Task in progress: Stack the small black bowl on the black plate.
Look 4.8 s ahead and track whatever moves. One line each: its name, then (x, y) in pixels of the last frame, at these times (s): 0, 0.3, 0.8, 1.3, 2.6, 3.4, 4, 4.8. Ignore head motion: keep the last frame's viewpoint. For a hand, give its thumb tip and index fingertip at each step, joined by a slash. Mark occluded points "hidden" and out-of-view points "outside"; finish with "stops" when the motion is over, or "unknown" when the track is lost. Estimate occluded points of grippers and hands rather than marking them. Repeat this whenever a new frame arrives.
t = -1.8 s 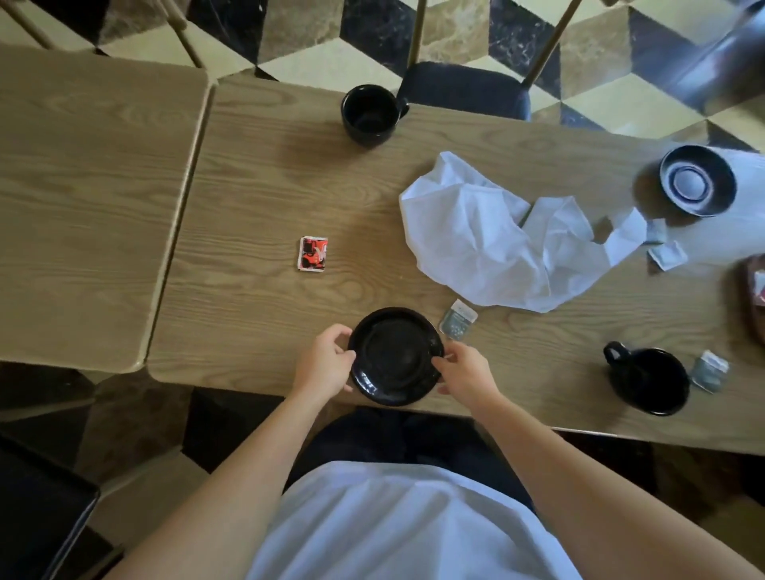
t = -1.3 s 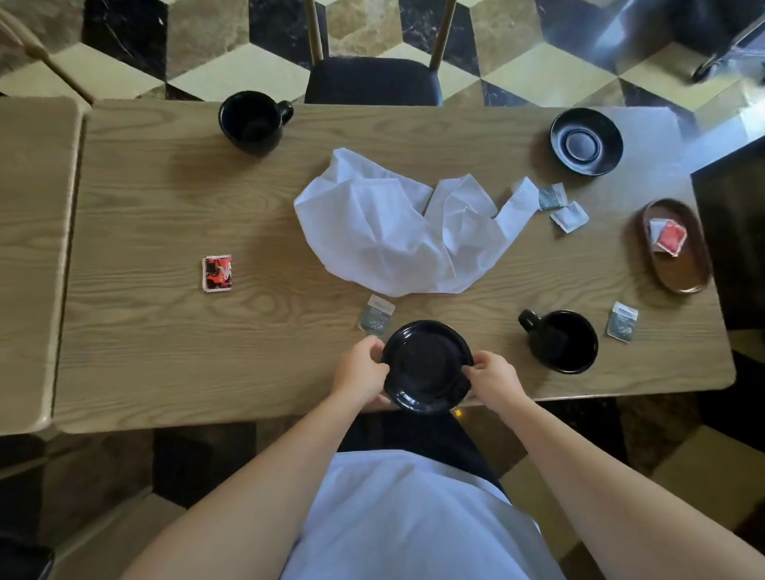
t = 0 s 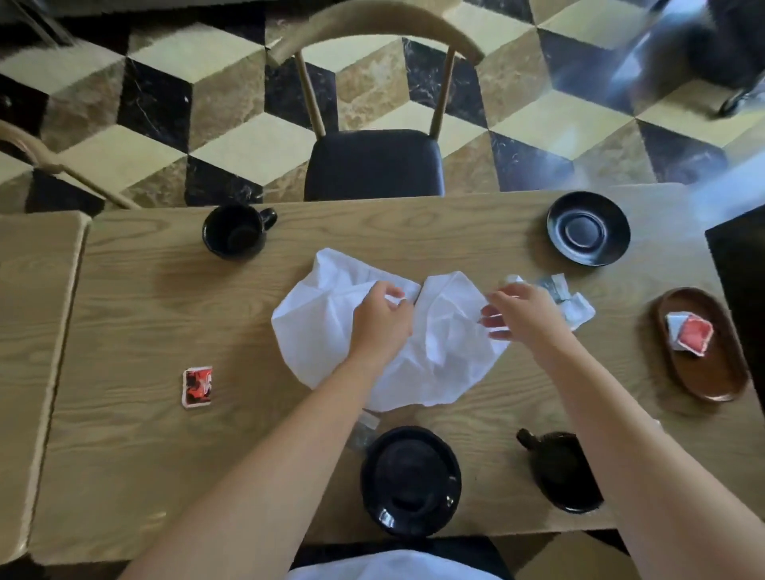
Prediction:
matte black saucer: (588, 228) (588, 228) (582, 228) (446, 217) (401, 229) stops
black bowl-like cup with handle: (567, 472) (567, 472) (567, 472) (567, 472) (567, 472) (566, 468) (529, 467) (421, 485)
left hand: (401, 303)/(405, 299) (525, 252)/(526, 243) (545, 227)/(553, 217) (411, 226)/(410, 214) (431, 332)/(431, 325) (558, 466)/(523, 412) (509, 471)/(497, 440) (391, 495)/(373, 476)
right hand: (491, 296)/(485, 302) (615, 261)/(616, 268) (618, 247)/(615, 239) (487, 225)/(480, 216) (494, 314)/(491, 309) (593, 493)/(611, 476) (556, 492)/(560, 456) (456, 497)/(437, 476)

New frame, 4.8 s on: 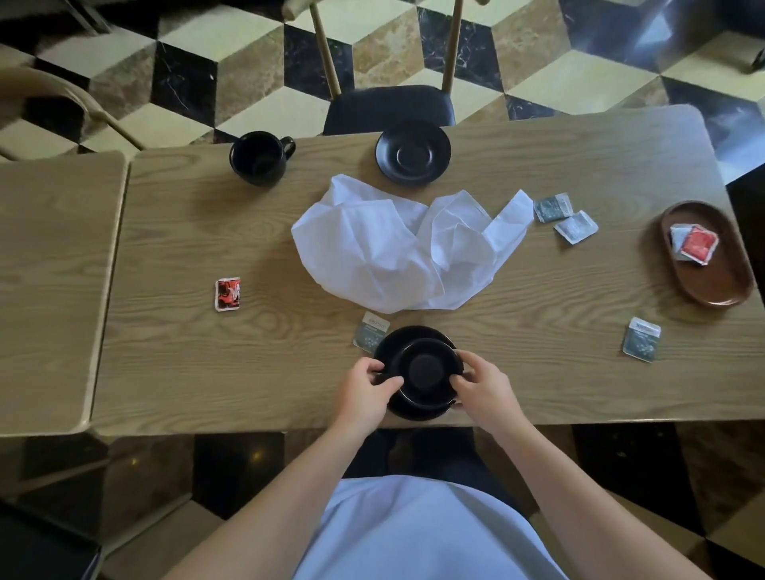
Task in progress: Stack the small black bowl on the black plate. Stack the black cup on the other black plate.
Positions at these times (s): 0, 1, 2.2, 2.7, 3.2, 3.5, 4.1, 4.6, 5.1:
black cup: (258, 158) (258, 158) (261, 160) (303, 126) (415, 121) (420, 137) stops
left hand: (399, 376)/(384, 365) (391, 372)/(377, 358) (248, 170)/(227, 176) (283, 131)/(284, 135) (390, 121)/(395, 115) (396, 136)/(400, 132) (393, 138)/(398, 136) (392, 141)/(389, 142) (328, 236)/(333, 226)
right hand: (458, 379)/(441, 357) (446, 384)/(440, 360) (285, 133)/(299, 129) (324, 116)/(323, 118) (437, 114)/(434, 114) (440, 128)/(438, 131) (438, 137)/(437, 140) (435, 133)/(437, 137) (396, 193)/(394, 183)

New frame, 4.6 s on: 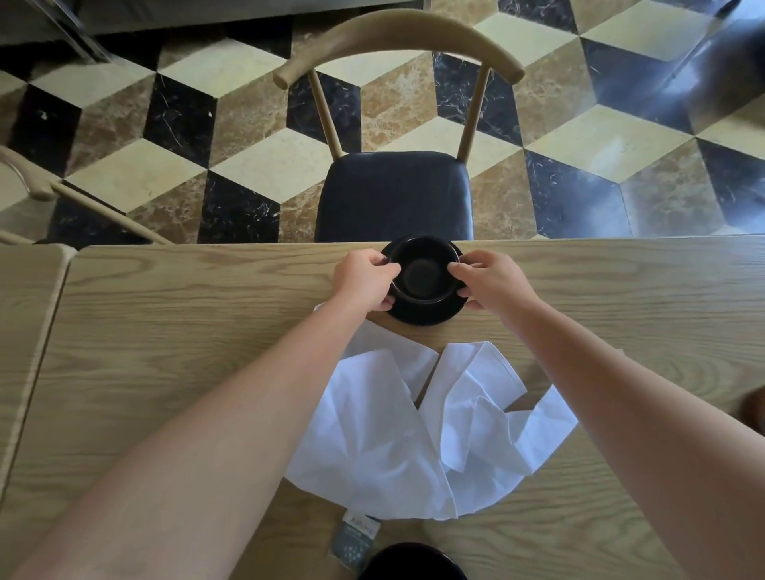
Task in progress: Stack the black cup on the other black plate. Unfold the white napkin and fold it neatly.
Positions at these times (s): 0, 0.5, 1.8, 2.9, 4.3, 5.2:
white cloth napkin: (365, 425) (365, 425) (338, 404) (135, 576) (20, 493) outside
left hand: (395, 267)/(391, 264) (292, 445)/(299, 439) (411, 455)/(389, 447) outside outside outside
right hand: (452, 263)/(453, 262) (395, 387)/(392, 378) (401, 494)/(392, 496) outside outside outside

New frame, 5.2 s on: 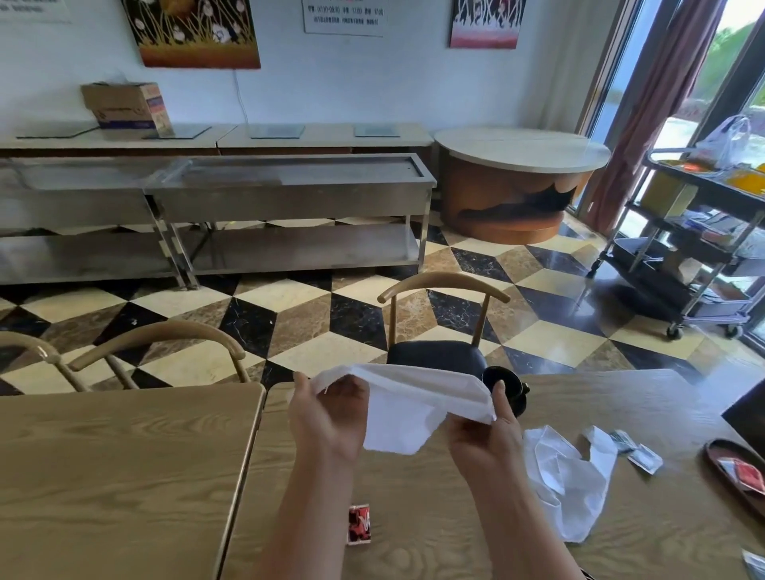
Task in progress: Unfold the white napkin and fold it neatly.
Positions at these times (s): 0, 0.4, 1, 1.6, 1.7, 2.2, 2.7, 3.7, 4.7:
white cloth napkin: (403, 403) (400, 440) (381, 371) (386, 506) (385, 507) (379, 463) (382, 449) (381, 440) (382, 448)
left hand: (302, 368)/(332, 365) (293, 371)/(313, 370) (282, 365)/(294, 358) outside outside (267, 498)/(280, 483) (295, 425)/(294, 433) (326, 430)/(320, 425) (290, 479)/(297, 483)
right hand: (490, 375)/(480, 376) (482, 380)/(482, 383) (464, 368)/(465, 360) outside outside (490, 474)/(484, 470) (451, 410)/(460, 421) (431, 407)/(441, 405) (452, 466)/(448, 466)

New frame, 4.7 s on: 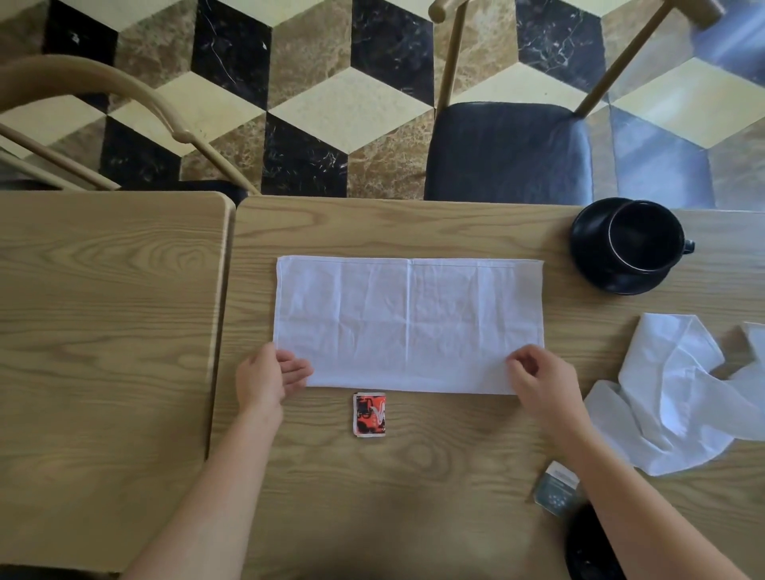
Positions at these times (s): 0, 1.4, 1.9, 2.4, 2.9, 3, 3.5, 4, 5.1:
white cloth napkin: (409, 324) (378, 376) (385, 423) (376, 384) (387, 331) (386, 328) (386, 324) (387, 327) (393, 429)
left hand: (277, 355)/(289, 358) (339, 376)/(350, 344) (332, 537)/(327, 514) (287, 415)/(308, 404) (324, 279)/(324, 287) (326, 273)/(321, 288) (366, 346)/(365, 348) (329, 386)/(336, 387) (326, 488)/(324, 492)
right hand: (511, 363)/(504, 363) (472, 359)/(465, 358) (442, 546)/(452, 525) (471, 432)/(454, 416) (448, 284)/(450, 300) (447, 278)/(456, 297) (414, 339)/(408, 338) (437, 388)/(424, 383) (458, 484)/(461, 494)

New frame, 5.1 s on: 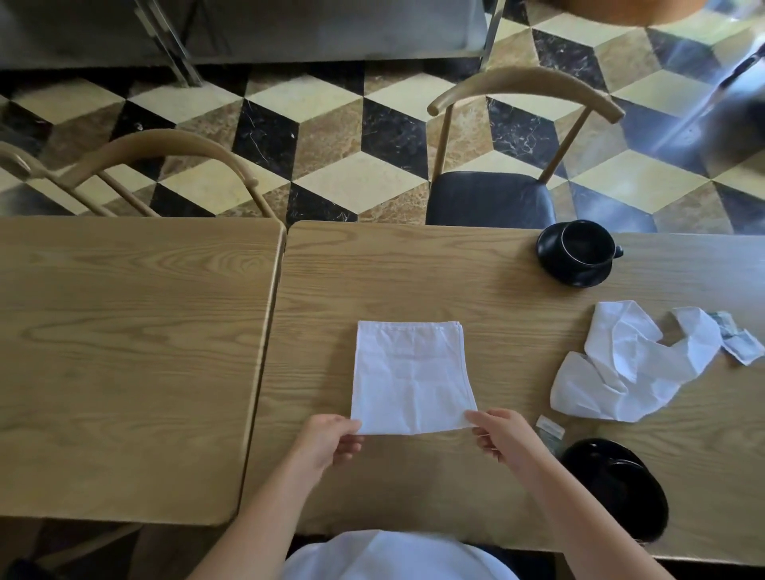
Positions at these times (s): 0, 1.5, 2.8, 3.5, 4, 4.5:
white cloth napkin: (412, 378) (409, 359) (388, 351) (430, 388) (433, 354) (433, 352)
left hand: (359, 427)/(358, 430) (399, 379)/(396, 384) (423, 375)/(415, 371) (412, 427)/(416, 430) (407, 342)/(416, 351) (422, 364)/(415, 354)
right hand: (465, 417)/(468, 426) (412, 384)/(400, 388) (420, 343)/(419, 342) (449, 434)/(437, 432) (460, 348)/(450, 357) (452, 354)/(460, 341)

